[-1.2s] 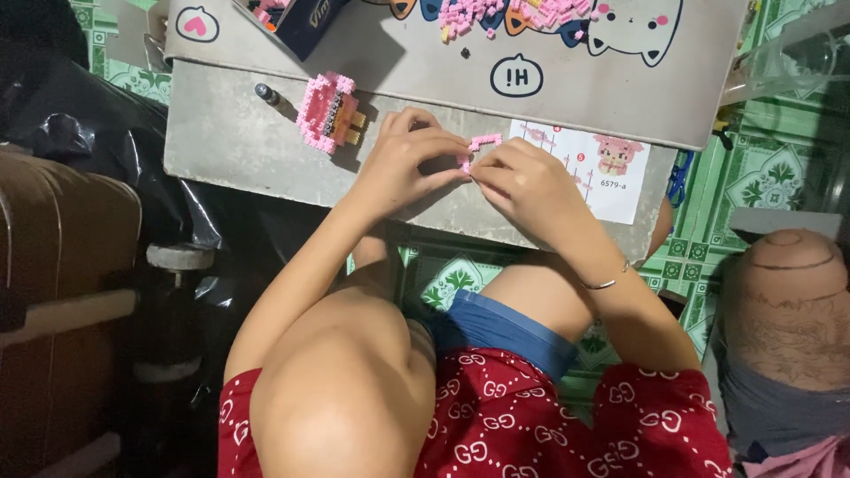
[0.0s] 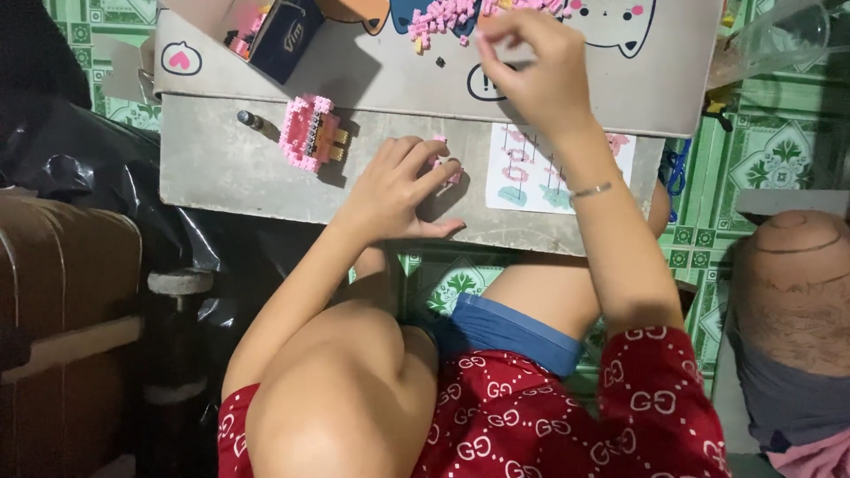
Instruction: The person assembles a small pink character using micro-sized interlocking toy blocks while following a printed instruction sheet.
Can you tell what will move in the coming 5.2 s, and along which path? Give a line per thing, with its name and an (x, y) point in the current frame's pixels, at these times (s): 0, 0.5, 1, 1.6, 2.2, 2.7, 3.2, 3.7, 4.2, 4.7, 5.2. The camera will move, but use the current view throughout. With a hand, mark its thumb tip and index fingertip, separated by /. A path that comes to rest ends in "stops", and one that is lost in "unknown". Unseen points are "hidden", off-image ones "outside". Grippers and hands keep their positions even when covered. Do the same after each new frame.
tiny pink brick: (481, 29) (512, 85) (479, 161) (473, 158) (472, 167) (452, 166) stops
left hand: (464, 220)/(451, 168) (457, 185)/(457, 173) (447, 177)/(450, 168) (453, 183)/(443, 172) stops
right hand: (483, 36)/(483, 38) (506, 89)/(508, 72) (479, 169)/(473, 161) (477, 150)/(470, 142) (472, 167)/(471, 163) (459, 171)/(456, 163) stops

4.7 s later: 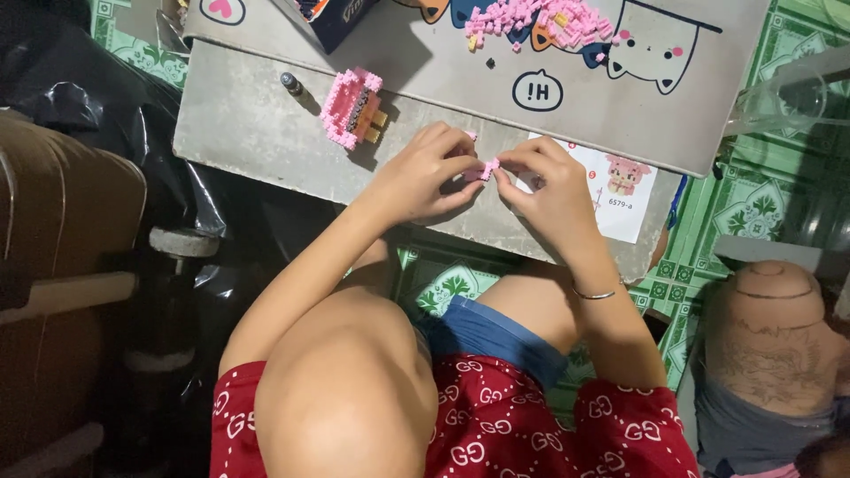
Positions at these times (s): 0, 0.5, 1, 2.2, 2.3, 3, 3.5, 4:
small pink zigzag block assembly: (481, 173) (483, 173) (485, 171) (495, 185) (495, 184) (499, 186) (479, 199) (479, 199)
tiny pink brick: (493, 165) (491, 165) (502, 160) (513, 164) (513, 160) (515, 164) hidden hidden
tiny pink brick: hidden hidden (469, 25) (561, 75) (567, 72) (528, 102) (496, 138) (486, 146)
left hand: (479, 184)/(475, 170) (479, 183)/(474, 171) (467, 158)/(479, 126) (483, 185)/(476, 169) (482, 180)/(473, 170) (476, 172)/(480, 166) (483, 177)/(465, 158) (466, 150)/(468, 144)
right hand: (496, 171)/(495, 162) (493, 167)/(497, 165) (473, 34)/(485, 45) (559, 83)/(556, 63) (564, 80)/(566, 64) (524, 108)/(527, 99) (488, 147)/(498, 141) (488, 156)/(481, 143)

